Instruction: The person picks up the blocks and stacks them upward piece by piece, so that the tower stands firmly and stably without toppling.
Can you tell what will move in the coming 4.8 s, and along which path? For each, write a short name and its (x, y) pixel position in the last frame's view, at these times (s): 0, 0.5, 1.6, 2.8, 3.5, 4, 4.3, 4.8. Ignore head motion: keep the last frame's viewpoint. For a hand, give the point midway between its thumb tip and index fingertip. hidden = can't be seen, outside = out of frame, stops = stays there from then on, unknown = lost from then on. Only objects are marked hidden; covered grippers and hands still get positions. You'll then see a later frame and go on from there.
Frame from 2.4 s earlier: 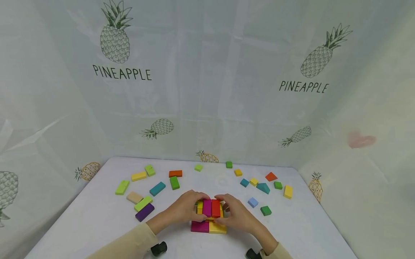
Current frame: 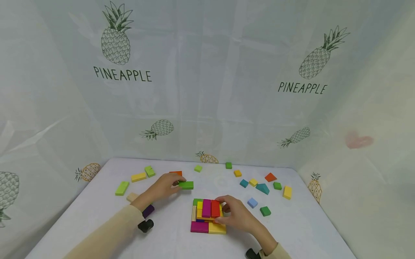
green rectangular block: (186, 185) (199, 194) (210, 199) stops
left hand: (183, 188) (196, 197) (210, 203) (211, 204) (208, 201) (198, 190) (185, 179) (178, 174)

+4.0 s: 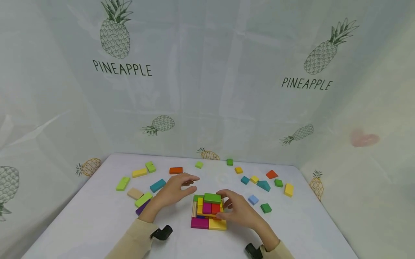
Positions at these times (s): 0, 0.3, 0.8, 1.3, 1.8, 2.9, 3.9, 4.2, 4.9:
orange rectangular block: (176, 170) (176, 170) (177, 170) (178, 171) (192, 175) (211, 206) stops
left hand: (198, 187) (186, 176) (179, 171) (178, 174) (193, 178) (213, 211) (212, 207) stops

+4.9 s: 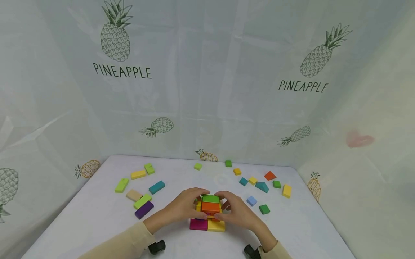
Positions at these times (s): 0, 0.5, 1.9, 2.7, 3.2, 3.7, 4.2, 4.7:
teal rectangular block: (156, 187) hidden (169, 184) (199, 194) (209, 196) (210, 196) stops
left hand: (209, 207) (182, 188) (168, 188) (201, 198) (209, 200) (207, 200) (208, 200) (197, 192)

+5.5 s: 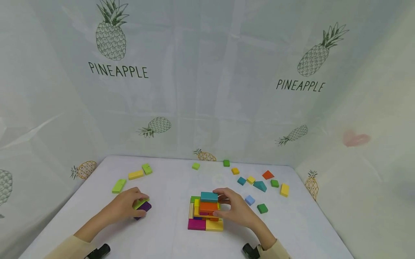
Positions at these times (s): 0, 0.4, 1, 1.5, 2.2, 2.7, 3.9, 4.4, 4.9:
dark purple rectangular block: (145, 208) (146, 207) (153, 207) (160, 202) (202, 204) (208, 204) stops
left hand: (146, 210) (149, 212) (156, 211) (162, 206) (205, 208) (210, 207) (208, 206) (199, 202) (153, 200)

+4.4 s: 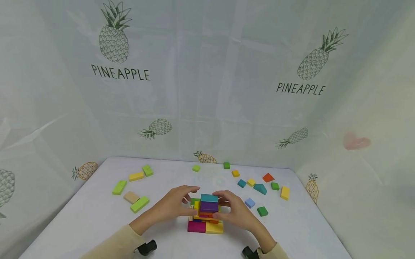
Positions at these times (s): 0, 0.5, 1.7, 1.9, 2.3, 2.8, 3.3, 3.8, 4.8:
lime green rectangular block: (140, 204) (140, 204) (147, 206) (150, 205) (173, 196) (201, 193) (209, 196) stops
left hand: (199, 203) (153, 201) (148, 211) (151, 209) (174, 201) (203, 198) (211, 199) stops

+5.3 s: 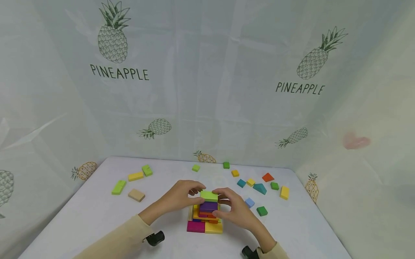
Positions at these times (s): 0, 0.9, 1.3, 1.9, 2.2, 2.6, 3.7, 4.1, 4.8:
natural wood rectangular block: (136, 195) (137, 195) (138, 195) (150, 193) (165, 194) (186, 195) (208, 203) stops
left hand: (205, 198) (143, 199) (138, 201) (149, 198) (164, 198) (188, 200) (207, 205) stops

